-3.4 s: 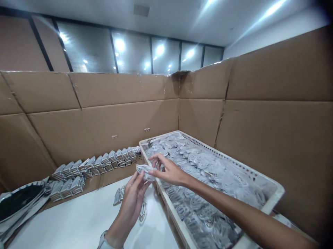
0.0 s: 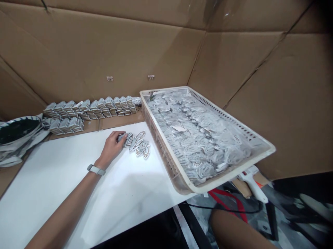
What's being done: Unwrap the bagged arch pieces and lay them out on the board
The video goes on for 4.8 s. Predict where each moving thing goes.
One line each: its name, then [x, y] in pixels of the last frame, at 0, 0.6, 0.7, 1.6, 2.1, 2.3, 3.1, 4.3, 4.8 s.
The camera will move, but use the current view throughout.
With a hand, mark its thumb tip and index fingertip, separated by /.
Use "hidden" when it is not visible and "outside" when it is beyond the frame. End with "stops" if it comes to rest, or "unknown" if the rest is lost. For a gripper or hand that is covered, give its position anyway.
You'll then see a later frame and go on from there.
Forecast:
bundle of white arch pieces: hidden hidden hidden hidden [147, 94] [146, 94] [146, 122] [140, 122] [120, 127]
small clear plastic bag: hidden hidden hidden hidden [149, 94] [148, 94] [147, 122] [192, 146] hidden
left hand: [127, 135]/[126, 134] [125, 134]/[124, 132] [124, 133]/[123, 131] [114, 130]/[117, 131] [114, 130]/[116, 131] [121, 127]/[124, 128] [144, 117]/[144, 115] [137, 121]/[137, 119] [121, 126]/[119, 124]

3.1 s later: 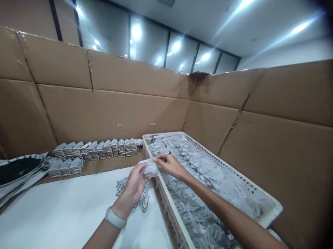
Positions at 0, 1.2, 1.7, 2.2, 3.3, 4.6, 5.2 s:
bundle of white arch pieces: [149, 167] [143, 167] [122, 170] [123, 172] [124, 172] hidden hidden
small clear plastic bag: [150, 168] [194, 204] hidden hidden hidden hidden hidden
left hand: [148, 163]/[148, 161] [141, 166]/[140, 163] [123, 168]/[121, 166] [124, 172]/[124, 168] [122, 169]/[125, 169] unknown
right hand: [154, 160]/[154, 163] [201, 197]/[194, 186] unknown

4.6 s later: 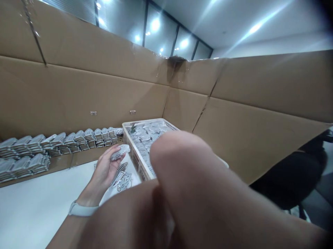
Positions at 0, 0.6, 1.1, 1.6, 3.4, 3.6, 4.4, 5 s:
bundle of white arch pieces: hidden hidden [122, 150] [131, 152] [108, 165] [109, 163] hidden hidden
bundle of white arch pieces: hidden hidden hidden hidden hidden hidden [150, 137] [120, 149]

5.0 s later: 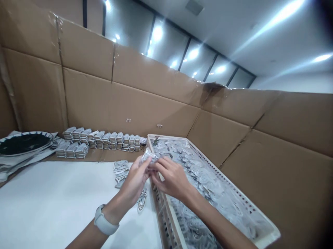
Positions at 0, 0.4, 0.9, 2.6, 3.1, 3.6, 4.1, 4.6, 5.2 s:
bundle of white arch pieces: [149, 158] [151, 163] [156, 168] [127, 166] [125, 164] hidden hidden hidden hidden
bundle of white arch pieces: hidden hidden hidden hidden hidden [163, 148] [154, 161] [154, 164] [154, 175]
small clear plastic bag: hidden hidden hidden hidden hidden [163, 148] [155, 161] [155, 165] [162, 160]
left hand: [153, 157]/[153, 154] [157, 162]/[155, 158] [153, 163]/[157, 161] [131, 169]/[126, 165] [131, 168]/[127, 166] [134, 163]/[130, 160] [153, 156]/[160, 159] [153, 164]/[154, 162] [153, 163]/[158, 165]
right hand: [155, 170]/[153, 170] [160, 158]/[159, 161] [160, 159]/[160, 162] unknown

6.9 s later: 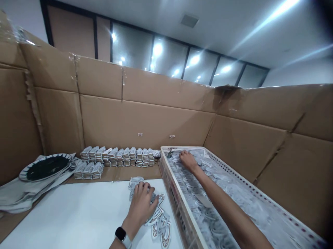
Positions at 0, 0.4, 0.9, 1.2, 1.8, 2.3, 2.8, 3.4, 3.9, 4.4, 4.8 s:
bundle of white arch pieces: [180, 156] [176, 156] [166, 176] [168, 178] [169, 178] [170, 189] [169, 195] [189, 208] [156, 185] [151, 188] hidden
small clear plastic bag: [180, 156] [176, 157] [167, 176] [168, 178] [169, 180] [171, 187] [175, 184] [212, 207] hidden hidden hidden
left hand: [156, 195]/[155, 193] [163, 183]/[165, 181] [174, 184]/[169, 173] [176, 184]/[163, 168] [160, 176]/[167, 170] [164, 185]/[169, 180] [167, 186]/[171, 185] [194, 205]/[195, 194] [157, 187]/[159, 180] [155, 190]/[153, 184] [154, 190]/[152, 185]
right hand: [183, 158]/[181, 158] [182, 159]/[182, 159] [175, 181]/[174, 179] [178, 180]/[177, 180] [177, 176]/[177, 173] [175, 178]/[178, 182] [176, 172]/[179, 175] [208, 220]/[202, 206] unknown

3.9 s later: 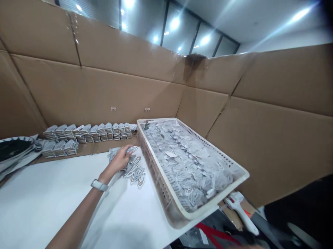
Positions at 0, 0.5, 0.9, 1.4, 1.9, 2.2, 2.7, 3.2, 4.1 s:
bundle of white arch pieces: hidden hidden hidden hidden hidden [153, 126] [144, 134] [141, 141] [141, 146]
left hand: [133, 151]/[134, 146] [131, 154]/[131, 151] [131, 154]/[130, 152] [130, 151]/[130, 150] [127, 149]/[128, 149] [127, 149]/[128, 148] [138, 142]/[139, 140] [143, 144]/[138, 137] [135, 141]/[140, 136]

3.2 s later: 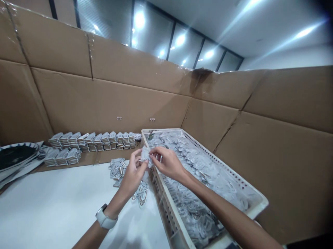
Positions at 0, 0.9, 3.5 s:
bundle of white arch pieces: [146, 156] [146, 160] [124, 163]
left hand: [148, 159]/[143, 150] [139, 155]/[145, 149] [130, 165]/[129, 164]
right hand: [152, 157]/[150, 156] [153, 155]/[151, 157] outside

